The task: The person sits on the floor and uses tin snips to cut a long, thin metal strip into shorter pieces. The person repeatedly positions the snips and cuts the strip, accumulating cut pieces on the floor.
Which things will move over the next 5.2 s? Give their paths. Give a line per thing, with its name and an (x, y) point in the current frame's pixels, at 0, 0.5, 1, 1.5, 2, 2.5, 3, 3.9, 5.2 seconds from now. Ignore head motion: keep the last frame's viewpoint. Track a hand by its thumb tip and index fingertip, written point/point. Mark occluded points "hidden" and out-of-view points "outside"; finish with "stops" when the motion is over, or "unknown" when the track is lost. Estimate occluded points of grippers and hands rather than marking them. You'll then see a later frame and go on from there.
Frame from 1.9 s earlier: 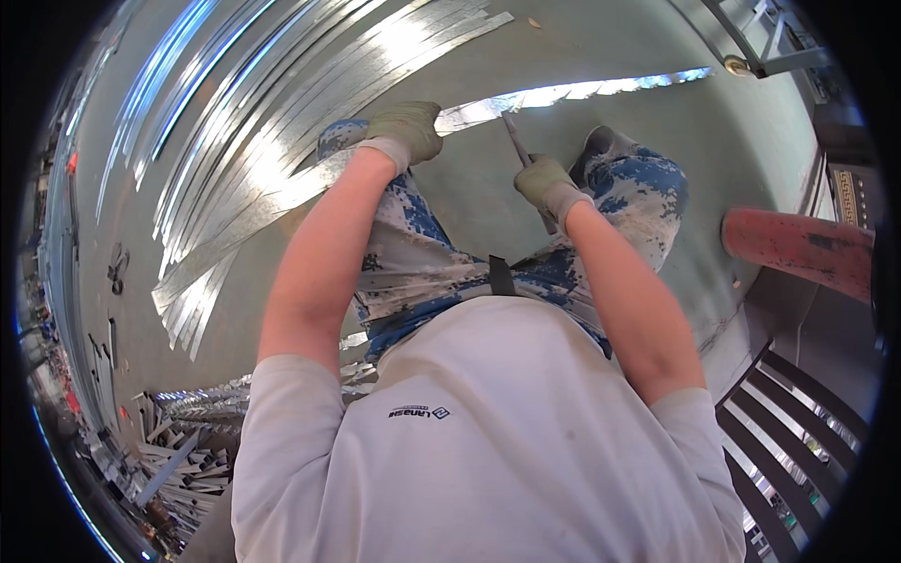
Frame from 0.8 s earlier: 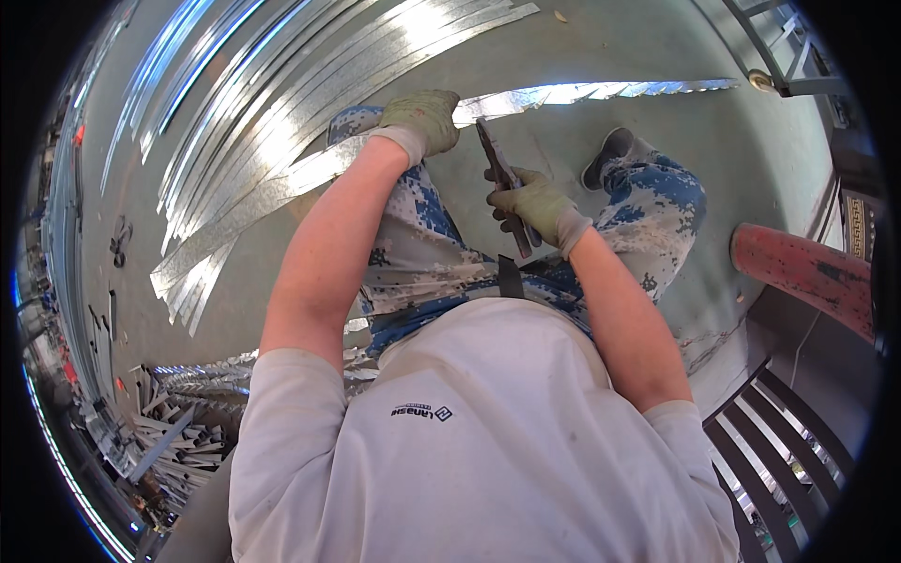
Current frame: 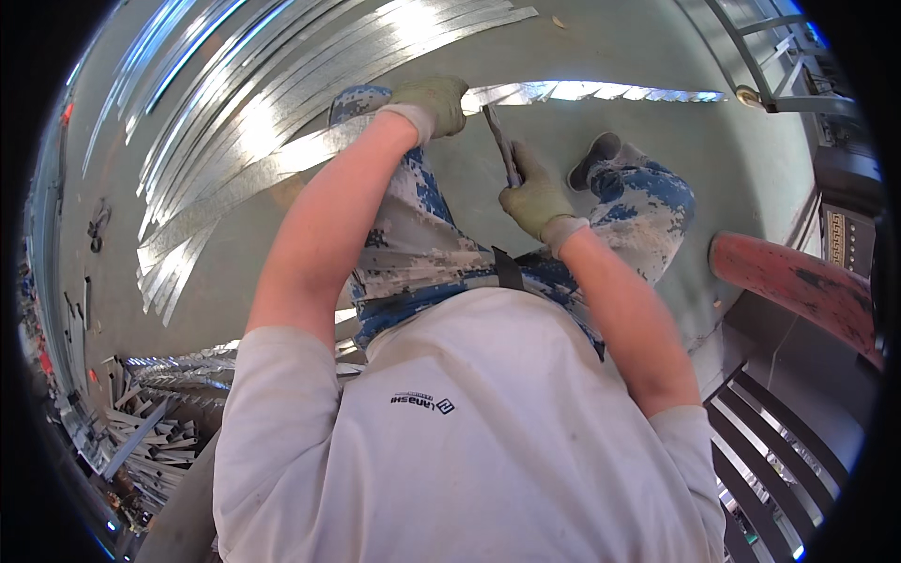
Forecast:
long shiny notched metal strip: (493, 96) (512, 87) (498, 101) (511, 98) (551, 98) (549, 93) (528, 93) (536, 91) (541, 91)
plier-like tin snips: (505, 151) (525, 126) (498, 145) (501, 149) (535, 145) (535, 132) (540, 147) (519, 163) (527, 140)
left hand: (452, 114)/(455, 94) (467, 108)/(469, 95) (445, 119)/(449, 104) (457, 117)/(459, 98) (479, 127)/(473, 91) (457, 112)/(448, 95) (440, 114)/(442, 94) (445, 114)/(445, 96) (449, 112)/(452, 96)
right hand: (511, 183)/(511, 140) (548, 159)/(546, 116) (518, 167)/(533, 138) (512, 179)/(531, 149) (542, 169)/(559, 151) (541, 157)/(555, 143) (538, 177)/(545, 145) (508, 189)/(506, 170) (532, 172)/(542, 153)

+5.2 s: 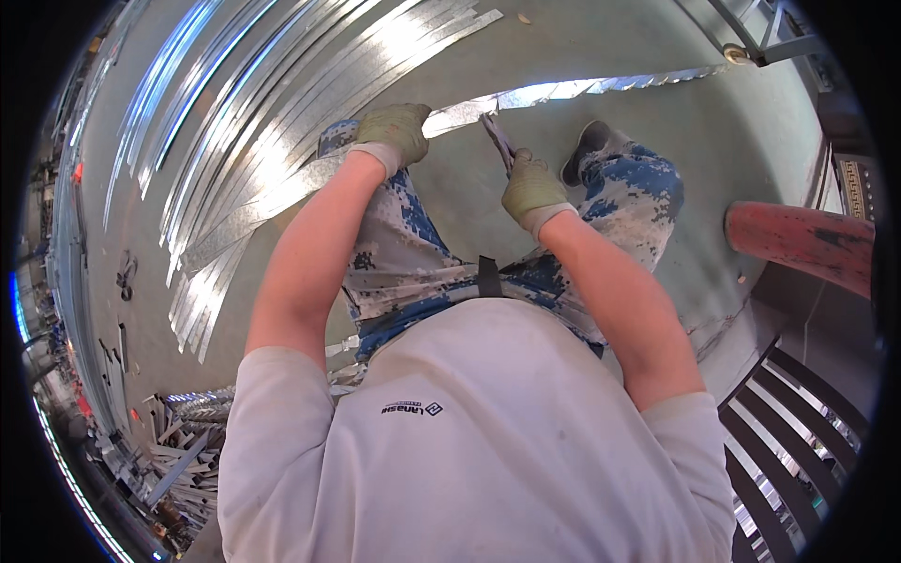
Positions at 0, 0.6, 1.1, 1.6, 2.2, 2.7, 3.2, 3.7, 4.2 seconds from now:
long shiny notched metal strip: (507, 100) (517, 103) (515, 100) (512, 101) (512, 100) (524, 102) (532, 98) (509, 109) (562, 90)
plier-like tin snips: (505, 151) (515, 150) (480, 187) (475, 185) (477, 187) (492, 154) (498, 134) (520, 150) (527, 136)
left hand: (421, 138)/(423, 121) (426, 139)/(423, 124) (420, 138)/(422, 122) (421, 139)/(424, 119) (418, 139)/(424, 117) (428, 131)/(434, 120) (447, 131)/(442, 109) (367, 177)/(357, 140) (402, 150)/(386, 124)
right hand: (515, 182)/(523, 161) (525, 174)/(531, 161) (474, 216)/(471, 195) (468, 212)/(466, 196) (469, 222)/(460, 184) (511, 188)/(511, 147) (521, 155)/(532, 125) (523, 174)/(525, 146) (549, 153)/(557, 133)

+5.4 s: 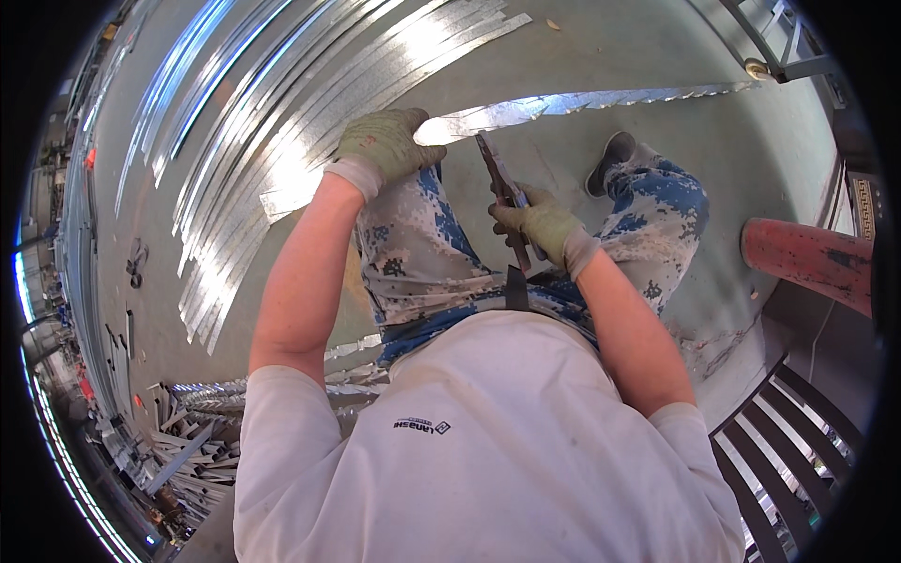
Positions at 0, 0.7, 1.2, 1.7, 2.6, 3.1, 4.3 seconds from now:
long shiny notched metal strip: (556, 104) (558, 105) (555, 103) (576, 101) (574, 107) (565, 101) (565, 100)
plier-like tin snips: (504, 191) (505, 193) (506, 183) (528, 135) (515, 150) (545, 187) (541, 174)
left hand: (442, 153)/(421, 119) (433, 158)/(423, 119) (428, 155)/(424, 118) (442, 128)/(441, 103) (437, 141)/(438, 114) (433, 147)/(432, 116) (430, 149)/(425, 116)
right hand: (492, 212)/(494, 204) (495, 215)/(486, 192) (500, 214)/(496, 193) (546, 149)/(552, 134) (529, 182)/(541, 160) (530, 202)/(533, 190) (525, 193)/(523, 170)

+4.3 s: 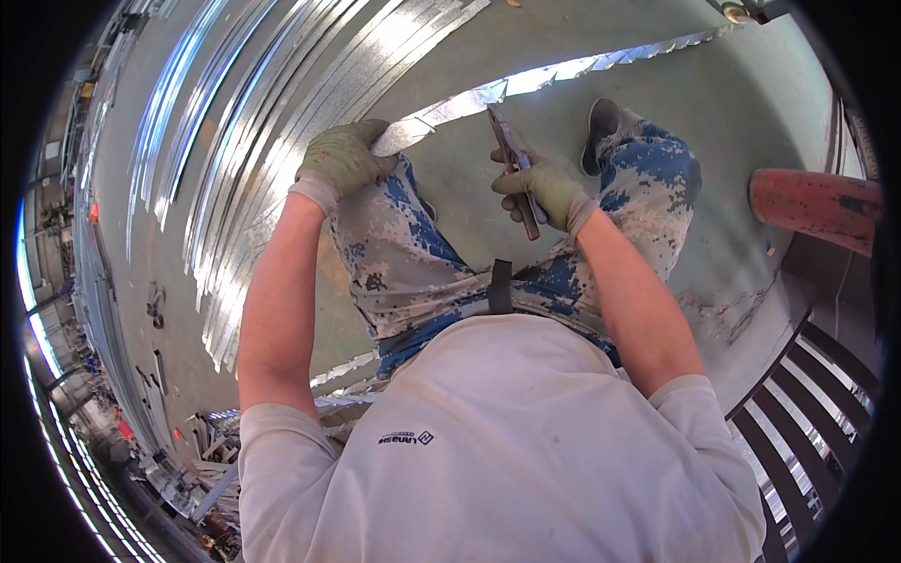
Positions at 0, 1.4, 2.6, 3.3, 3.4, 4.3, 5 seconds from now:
plier-like tin snips: (514, 163) (473, 193) (470, 164) (487, 178) (492, 178) (505, 166) (509, 159)
left hand: (392, 161)/(384, 128) (399, 155)/(393, 121) (406, 155)/(399, 129) (416, 161)/(405, 134) (421, 161)/(414, 135) (356, 147)/(323, 120) (304, 178)/(323, 173)
right hand: (499, 187)/(496, 162) (463, 223)/(463, 201) (486, 203)/(489, 178) (496, 218)/(498, 179) (501, 220)/(503, 181) (512, 204)/(514, 168) (513, 200)/(518, 162)

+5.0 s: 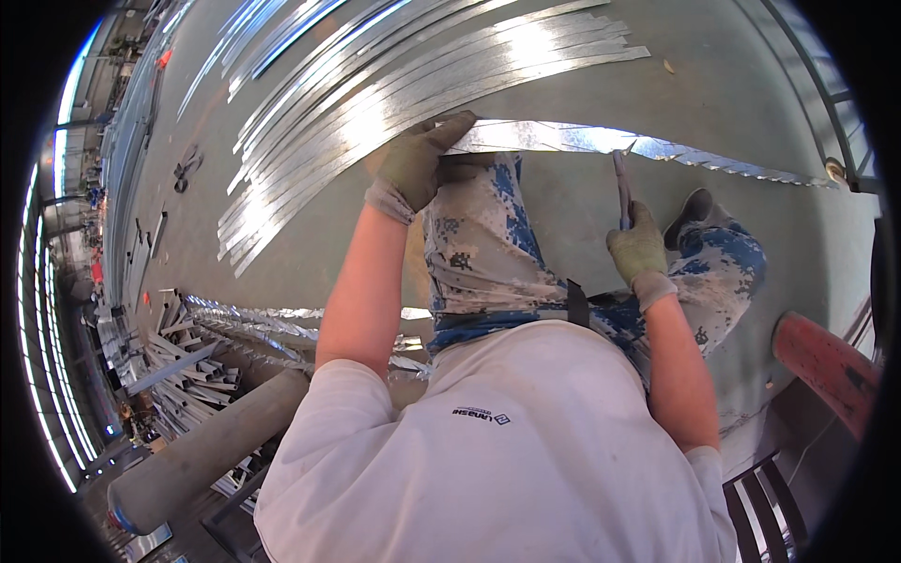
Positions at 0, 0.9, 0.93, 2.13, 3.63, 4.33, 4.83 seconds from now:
long shiny notched metal strip: (676, 153) (691, 149) (692, 150) (696, 150) (701, 169) (705, 173) (708, 162)
plier-like tin snips: (625, 198) (628, 219) (625, 222) (597, 212) (633, 181) (632, 202) (595, 212)
left hand: (461, 116)/(472, 121) (508, 148)/(514, 125) (507, 144)/(515, 125) (506, 118)/(521, 124) (535, 101)/(547, 111) (541, 107)/(551, 111) (530, 111)/(544, 115)
right hand: (614, 235)/(628, 205) (619, 248)/(621, 228) (614, 247)/(615, 227) (576, 246)/(581, 206) (639, 219)/(657, 176) (631, 234)/(640, 203) (574, 239)/(582, 207)

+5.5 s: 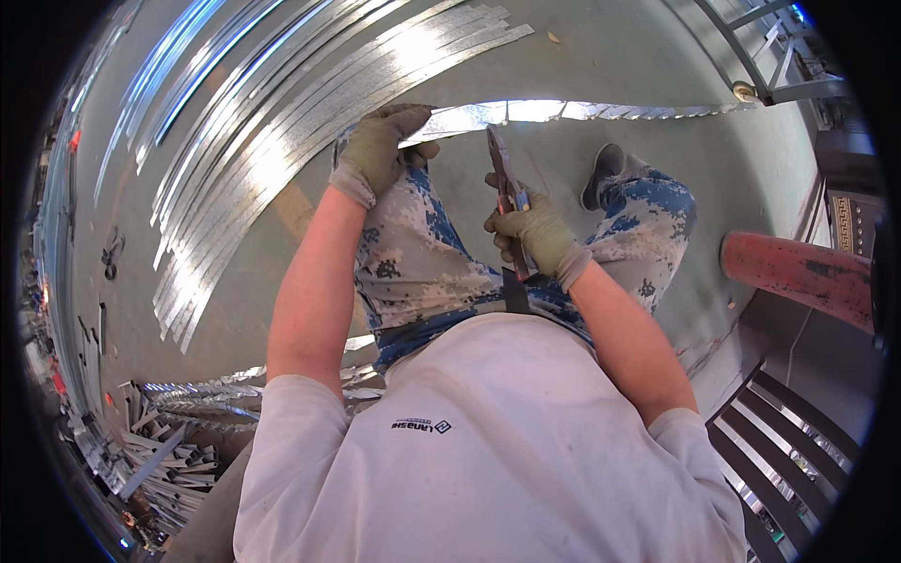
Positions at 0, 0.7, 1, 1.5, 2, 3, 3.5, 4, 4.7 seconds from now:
long shiny notched metal strip: (611, 111) (613, 118) (619, 122) (619, 115) (620, 112) (614, 110) (611, 111) (610, 120) (609, 130)
plier-like tin snips: (508, 191) (524, 146) (525, 151) (528, 162) (489, 198) (480, 201) (489, 170) (488, 180) (492, 150)
left hand: (420, 110)/(430, 112) (429, 96)/(439, 99) (436, 93)/(447, 98) (435, 95)/(438, 120) (435, 96)/(435, 122) (443, 107)/(435, 121) (449, 109)/(439, 119) (452, 101)/(449, 117) (457, 89)/(462, 108)
right hand: (491, 227)/(488, 184) (549, 178)/(549, 145) (544, 188)/(549, 154) (543, 198)/(546, 166) (483, 233)/(475, 204) (462, 236)/(456, 198) (502, 220)/(503, 186) (483, 225)/(490, 183) (510, 203)/(527, 155)

